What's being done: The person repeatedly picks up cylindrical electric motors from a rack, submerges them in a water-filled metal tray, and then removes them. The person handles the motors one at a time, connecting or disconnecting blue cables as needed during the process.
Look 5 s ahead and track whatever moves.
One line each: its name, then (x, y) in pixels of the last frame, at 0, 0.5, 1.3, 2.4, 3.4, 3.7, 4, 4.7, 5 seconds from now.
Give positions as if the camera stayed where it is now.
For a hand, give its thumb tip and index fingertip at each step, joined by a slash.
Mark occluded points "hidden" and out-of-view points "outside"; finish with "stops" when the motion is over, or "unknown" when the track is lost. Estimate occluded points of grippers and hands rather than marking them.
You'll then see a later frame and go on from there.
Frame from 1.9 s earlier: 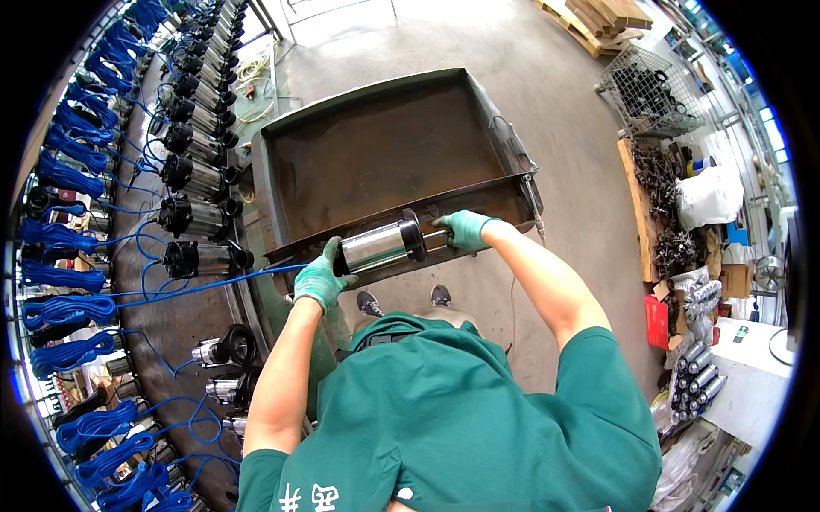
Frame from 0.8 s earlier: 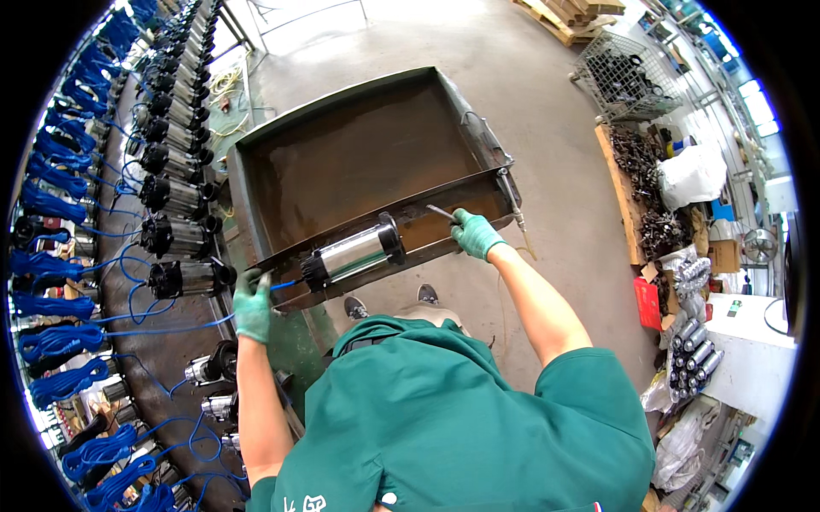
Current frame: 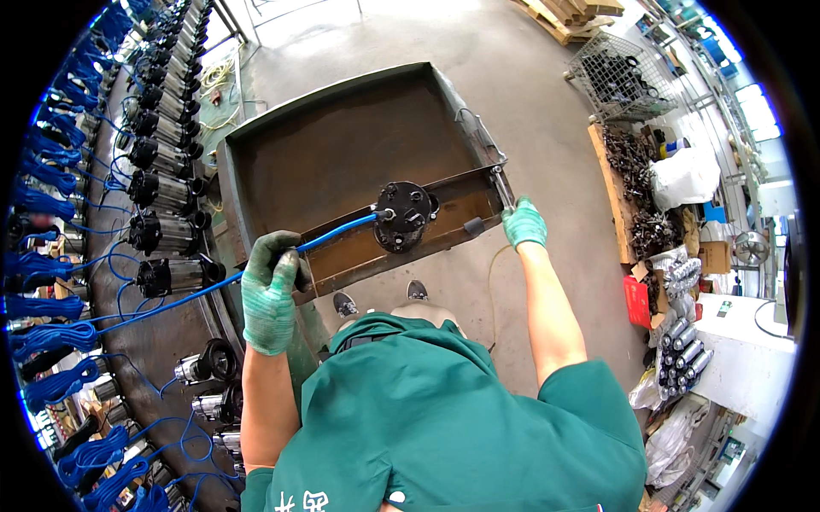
steel and black cylindrical motor with blue cable: (404, 215) (397, 215) (338, 252) (408, 219) (203, 319) (190, 326) stops
steel and black cylindrical motor with blue cable: (177, 275) (177, 275) (177, 275) (177, 275) (177, 275) (177, 275) (177, 275) (172, 287) (290, 247)
left hand: (294, 253)/(296, 237) (302, 256)/(300, 244) (231, 289)/(225, 286) (294, 255)/(292, 247) (131, 352)/(128, 349) (138, 348)/(136, 344) (158, 340)/(152, 339) (147, 268)/(167, 272) (160, 282)/(187, 280)
right hand: (507, 209)/(519, 206) (446, 210)/(455, 206) (380, 226)/(388, 210) (442, 216)/(440, 194) (226, 295)/(226, 285) (191, 315)/(201, 302) (187, 314)/(192, 292) (341, 265)/(345, 264) (311, 261)/(308, 238)

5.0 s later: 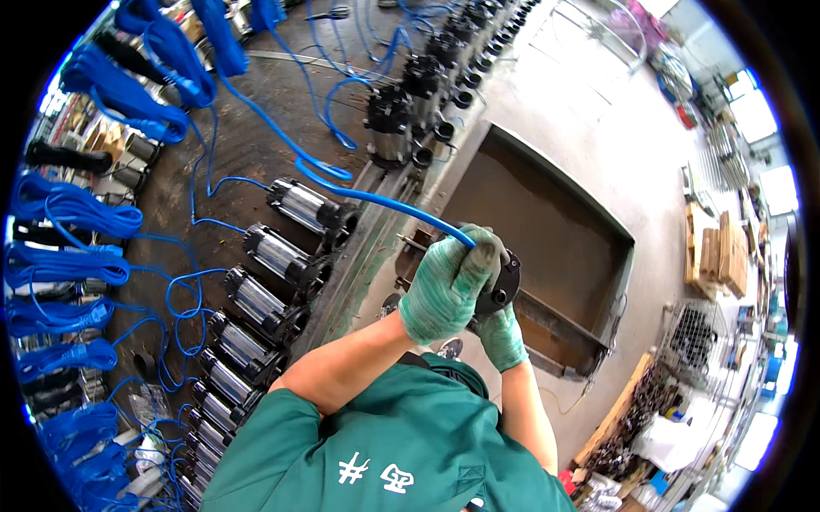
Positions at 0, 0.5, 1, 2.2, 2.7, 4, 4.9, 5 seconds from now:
steel and black cylindrical motor with blue cable: (495, 282) (513, 329) (494, 306) (490, 306) (476, 295) stops
metal tube with T-handle: hidden hidden hidden hidden (551, 331) (522, 330) stops
left hand: (493, 245)/(495, 264) (463, 281)/(470, 293) (405, 243)/(406, 253) (408, 273)/(408, 260) (458, 301)/(442, 272) stops
right hand: (489, 301)/(494, 279) (557, 355)/(561, 342) (533, 323)/(542, 313) (530, 323)/(545, 312) (576, 374)/(581, 382) (544, 333)/(535, 326) (552, 322)/(530, 336) (551, 320)/(529, 337)

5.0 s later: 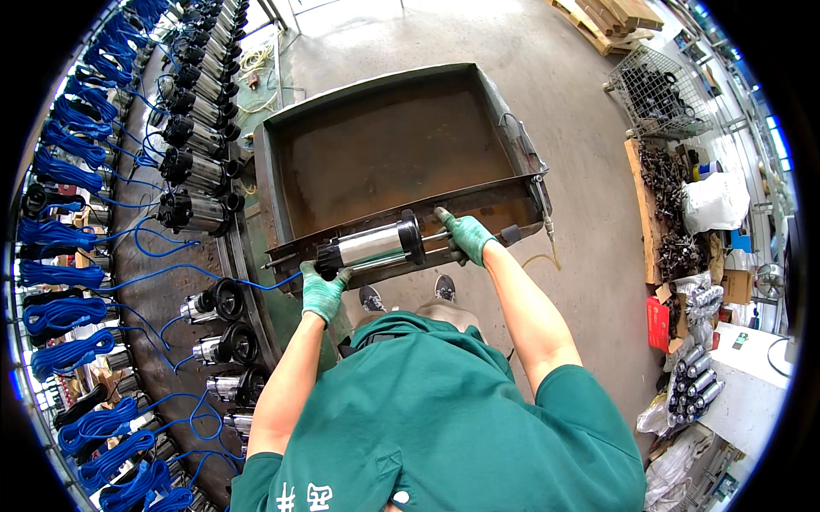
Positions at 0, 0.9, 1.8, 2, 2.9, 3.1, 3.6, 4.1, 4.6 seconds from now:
metal air nozzle with yellowish hose: (546, 212) (546, 212) (546, 212) (546, 212) (546, 212) (546, 212) (546, 212) (530, 179) (487, 263)
right hand: (439, 210)/(440, 239) (444, 221)/(446, 244) (447, 240)/(449, 235) (440, 220)/(452, 245) (442, 225)/(449, 230) (439, 222)/(450, 234) (537, 225)/(552, 223) (520, 181)/(527, 180) (468, 223)/(461, 227)

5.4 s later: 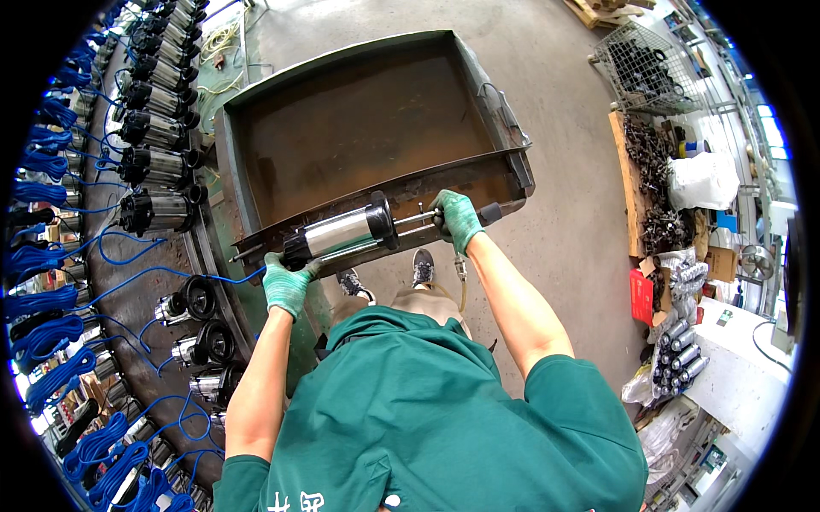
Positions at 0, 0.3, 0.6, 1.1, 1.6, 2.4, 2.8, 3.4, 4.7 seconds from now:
metal tube with T-handle: (245, 253) (245, 253) (245, 253) (245, 253) (245, 253) (256, 244) (256, 255) (277, 261) (281, 257)
metal air nozzle with yellowish hose: (457, 251) (457, 252) (490, 222) (522, 153) (527, 190) stops
left hand: (317, 262)/(283, 256) (317, 262)/(283, 254) (316, 262)/(285, 253) (318, 261)/(285, 252) (280, 254)/(269, 248) (251, 248)/(247, 240) (253, 251)/(250, 250) (263, 259)/(269, 263) (280, 269)/(279, 248)
right hand: (440, 201)/(432, 210) (440, 201)/(432, 207) (478, 195)/(474, 183) (516, 156)/(523, 154) (378, 197)/(382, 177) (376, 200)/(373, 188) (376, 200)/(373, 190) stops

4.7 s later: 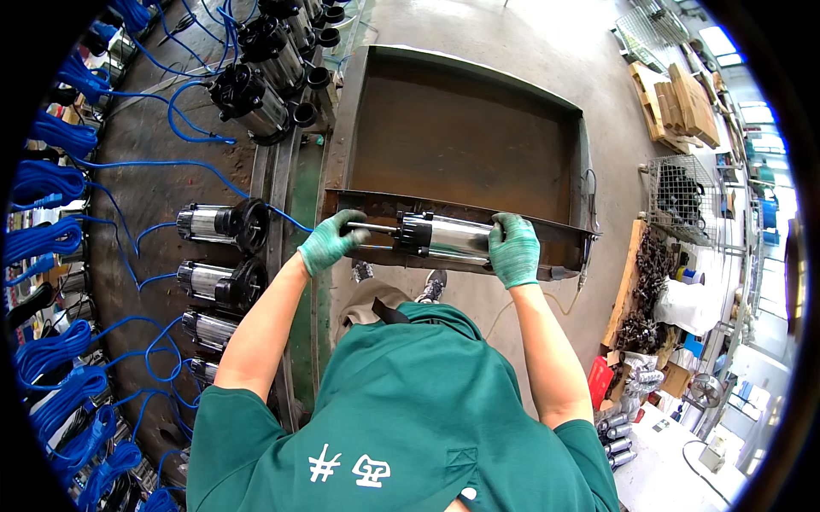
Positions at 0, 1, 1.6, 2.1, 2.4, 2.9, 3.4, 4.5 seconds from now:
left hand: (359, 238)/(362, 216) (356, 223)/(355, 227) (353, 233)/(349, 224) (360, 228)/(352, 214) (354, 203)/(348, 232) (356, 233)/(357, 229) (352, 238)/(361, 225) (350, 235)/(356, 230)

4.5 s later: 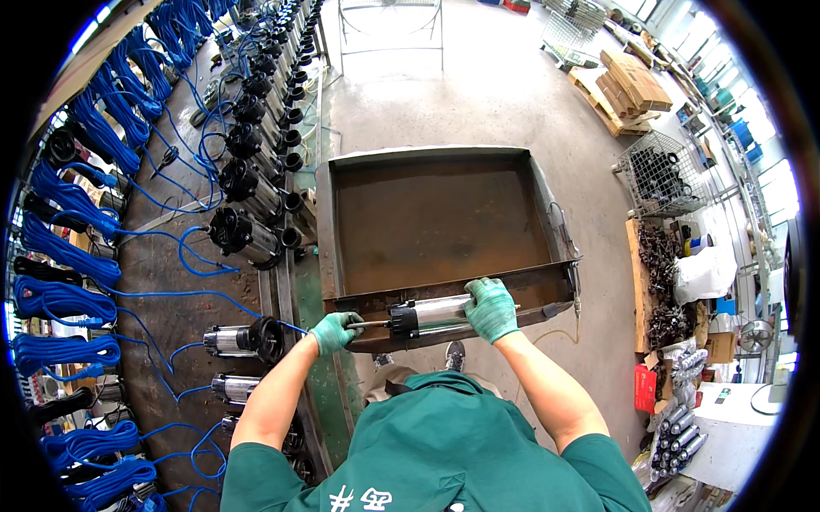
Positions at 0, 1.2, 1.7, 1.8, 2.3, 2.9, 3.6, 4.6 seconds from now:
metal air nozzle with yellowish hose: (577, 293) (577, 293) (577, 297) (569, 295) (489, 352) (341, 367) (336, 359) (338, 354)
left hand: (357, 331)/(361, 327) (357, 331)/(354, 320) (340, 351)/(327, 338) (349, 358)/(339, 348) (439, 335)/(421, 305) (325, 317)/(327, 324) (334, 311)/(343, 325) (315, 313)/(322, 314)

